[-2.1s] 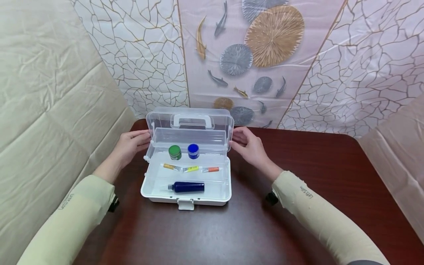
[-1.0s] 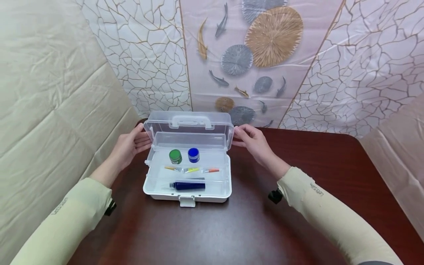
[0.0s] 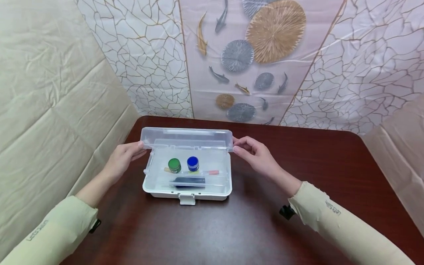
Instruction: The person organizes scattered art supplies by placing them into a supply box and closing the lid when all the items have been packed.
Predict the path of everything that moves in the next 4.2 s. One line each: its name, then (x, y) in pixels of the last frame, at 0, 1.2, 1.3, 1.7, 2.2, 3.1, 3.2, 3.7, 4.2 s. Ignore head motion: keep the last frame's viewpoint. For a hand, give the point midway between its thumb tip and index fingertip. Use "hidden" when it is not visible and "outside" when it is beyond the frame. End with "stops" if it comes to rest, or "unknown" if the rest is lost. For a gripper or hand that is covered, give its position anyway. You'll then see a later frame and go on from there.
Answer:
white plastic supply box with clear lid: (187, 164) (188, 169) (187, 168) (189, 169) (189, 169) (191, 168) (193, 168) (208, 162) (223, 157)
left hand: (152, 143) (157, 165) (157, 167) (158, 171) (157, 172) (163, 175) (165, 174) (181, 168) (196, 161)
right hand: (237, 148) (234, 172) (234, 175) (235, 180) (236, 180) (235, 183) (237, 182) (252, 175) (266, 169)

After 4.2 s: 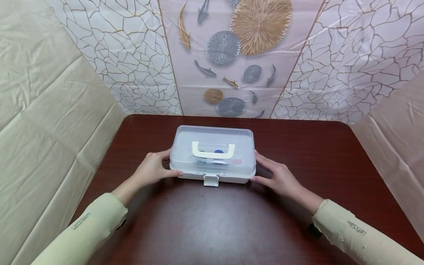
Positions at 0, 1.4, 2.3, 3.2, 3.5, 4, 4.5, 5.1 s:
white plastic supply box with clear lid: (213, 155) (239, 141) (242, 139) stops
left hand: (185, 159) (212, 147) (215, 143) (214, 142) (213, 143) stops
right hand: (256, 165) (280, 152) (282, 148) (287, 150) (290, 154) (280, 164) (262, 168) (254, 168)

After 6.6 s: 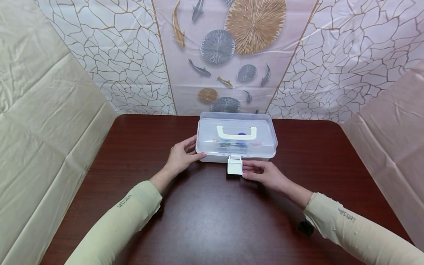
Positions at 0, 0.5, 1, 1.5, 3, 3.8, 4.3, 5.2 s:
right hand: (245, 168) (246, 167) (246, 162) stops

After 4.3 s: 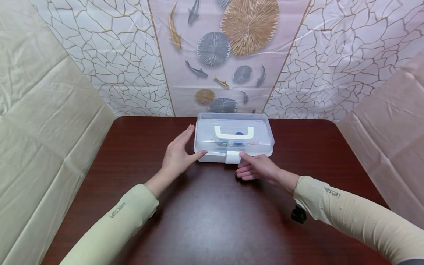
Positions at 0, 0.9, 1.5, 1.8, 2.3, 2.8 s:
left hand: (205, 139) (231, 146) stops
right hand: (243, 160) (245, 160) (249, 146) (245, 147) stops

